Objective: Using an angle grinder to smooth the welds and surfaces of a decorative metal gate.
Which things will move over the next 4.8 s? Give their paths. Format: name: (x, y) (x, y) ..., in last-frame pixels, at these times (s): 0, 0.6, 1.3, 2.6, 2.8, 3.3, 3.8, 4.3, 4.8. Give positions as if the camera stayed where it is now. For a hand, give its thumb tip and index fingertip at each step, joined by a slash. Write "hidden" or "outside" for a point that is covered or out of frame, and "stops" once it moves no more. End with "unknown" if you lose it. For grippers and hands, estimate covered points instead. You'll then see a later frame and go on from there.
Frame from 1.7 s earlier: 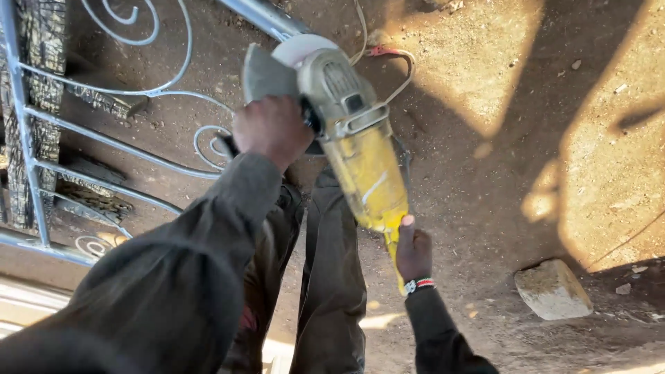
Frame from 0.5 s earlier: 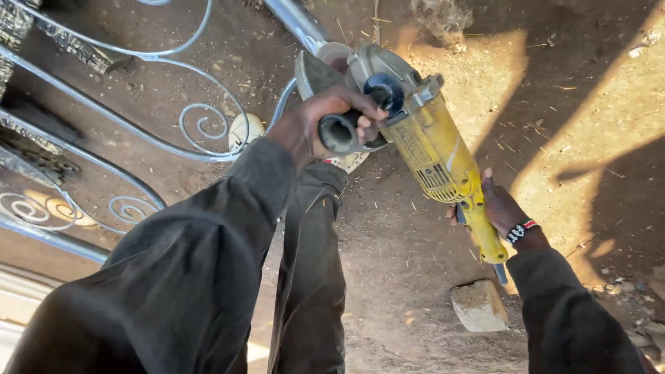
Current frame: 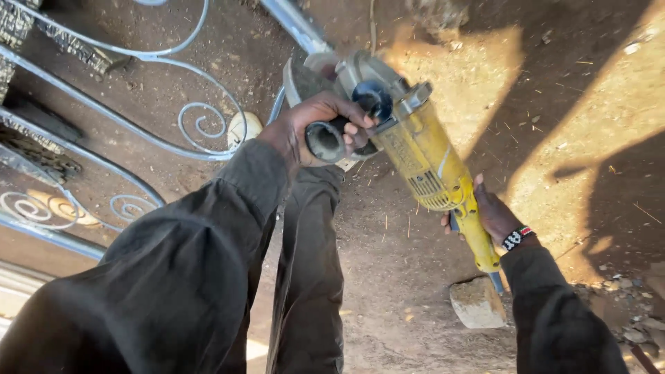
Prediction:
yellow angle grinder: (418, 148) (434, 141) (413, 127) (365, 146) (330, 167) (307, 181) (309, 159) (300, 174) (322, 158)
left hand: (369, 119)/(369, 115) (427, 3)/(429, 17) (342, 95)/(352, 92) (302, 165)/(295, 161) (288, 155)/(278, 154) (263, 166)/(254, 168) (305, 123)/(299, 125) (297, 143)/(293, 145) (314, 133)/(317, 125)
right hand: (479, 167)/(443, 209) (473, 166)/(444, 208) (480, 151)/(450, 197) (414, 197)/(409, 212) (376, 209)/(372, 221) (347, 231)/(340, 245) (308, 202)/(283, 196) (307, 205)/(276, 207) (325, 193)/(291, 187)

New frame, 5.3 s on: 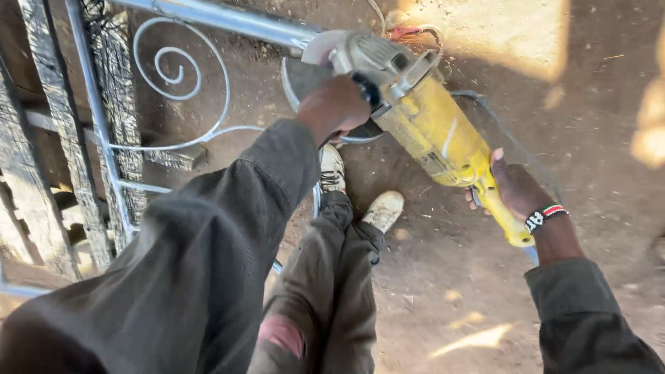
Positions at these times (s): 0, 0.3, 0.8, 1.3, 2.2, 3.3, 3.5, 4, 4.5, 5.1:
yellow angle grinder: (424, 123) (410, 160) (435, 124) (438, 69) (250, 80) (207, 57) (237, 77) (245, 63) (217, 61) (213, 52)
left hand: (347, 117)/(343, 102) (359, 155)/(353, 157) (407, 58)/(389, 69) (359, 63)/(349, 71) (171, 88)/(172, 101) (131, 58)/(148, 55) (175, 86)/(184, 102) (189, 106)/(197, 111) (164, 102)/(173, 114) (175, 110)/(188, 115)
right hand: (493, 153)/(462, 188) (494, 178)/(466, 222) (483, 147)/(436, 181) (518, 84)/(489, 138) (327, 90)/(332, 142) (278, 53)/(299, 111) (310, 81)/(338, 127) (339, 56)/(362, 86) (307, 48)/(338, 75) (291, 29)/(333, 57)

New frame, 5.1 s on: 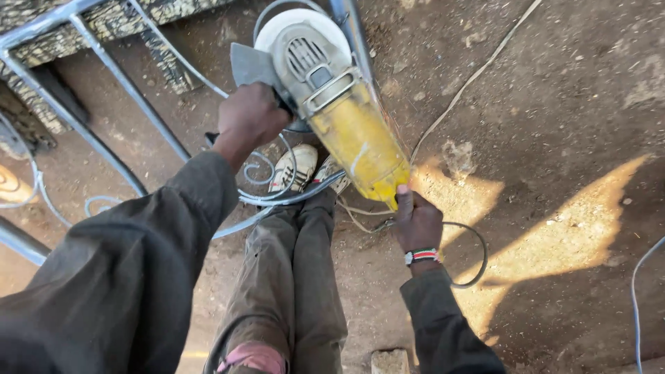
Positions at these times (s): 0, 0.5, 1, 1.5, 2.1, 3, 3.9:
yellow angle grinder: (343, 125) (342, 124) (347, 105) (352, 105) (342, 102) (384, 141) (348, 157)
left hand: (277, 124)/(268, 121) (273, 118)/(269, 114) (276, 107)/(269, 103) (279, 107)/(271, 110) (269, 101)/(261, 97) (318, 120)/(307, 116) (287, 131)/(283, 138)
right hand: (402, 187)/(393, 207) (409, 185)/(398, 206) (420, 168)/(409, 192) (420, 166)/(417, 192) (417, 162)/(406, 180) (440, 204)/(429, 228) (399, 212)/(386, 224)

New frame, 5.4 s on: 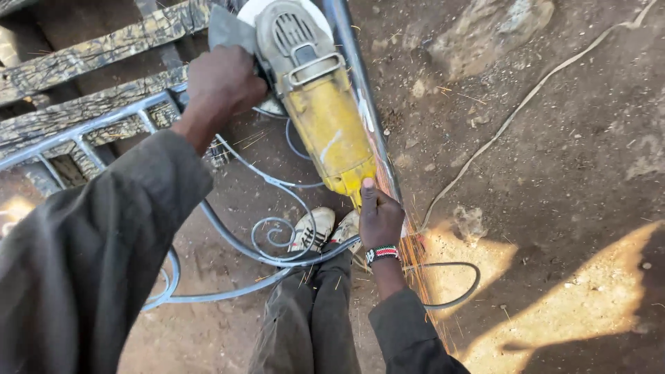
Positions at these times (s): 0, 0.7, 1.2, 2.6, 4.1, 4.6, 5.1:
yellow angle grinder: (322, 112) (330, 109) (338, 115) (312, 138) (320, 135) (329, 97) (336, 62)
left hand: (259, 77)/(248, 88) (265, 88)/(251, 92) (269, 99)/(254, 106) (247, 63)/(249, 80) (249, 76)/(247, 90) (262, 77)/(246, 73) (265, 60)/(250, 49)
right hand: (368, 181)/(369, 207) (380, 178)/(376, 204) (389, 184)/(384, 207) (336, 213)/(301, 231) (347, 215)/(321, 240) (389, 173)/(375, 198) (415, 121)/(420, 181)

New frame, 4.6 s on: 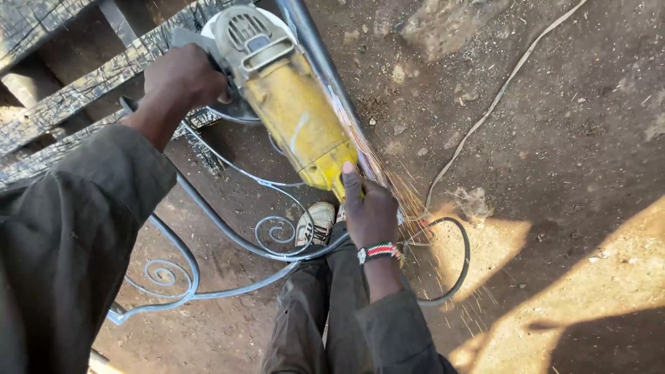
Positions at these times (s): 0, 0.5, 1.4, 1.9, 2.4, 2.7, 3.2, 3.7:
yellow angle grinder: (286, 104) (282, 71) (269, 111) (290, 83) (288, 101) (296, 106) (279, 126) (276, 143)
left hand: (225, 93)/(210, 91) (223, 77)/(209, 69) (207, 110)/(196, 104) (226, 83)/(211, 93) (239, 107)/(236, 111) (239, 96)/(233, 111) (212, 83)/(200, 93) (219, 115)/(209, 112)
right hand: (347, 170)/(342, 194) (359, 119)/(375, 175) (335, 162)/(336, 188) (356, 133)/(359, 164) (353, 154)/(370, 161) (356, 166)/(366, 165) (319, 204)/(304, 228) (328, 219)/(320, 233)

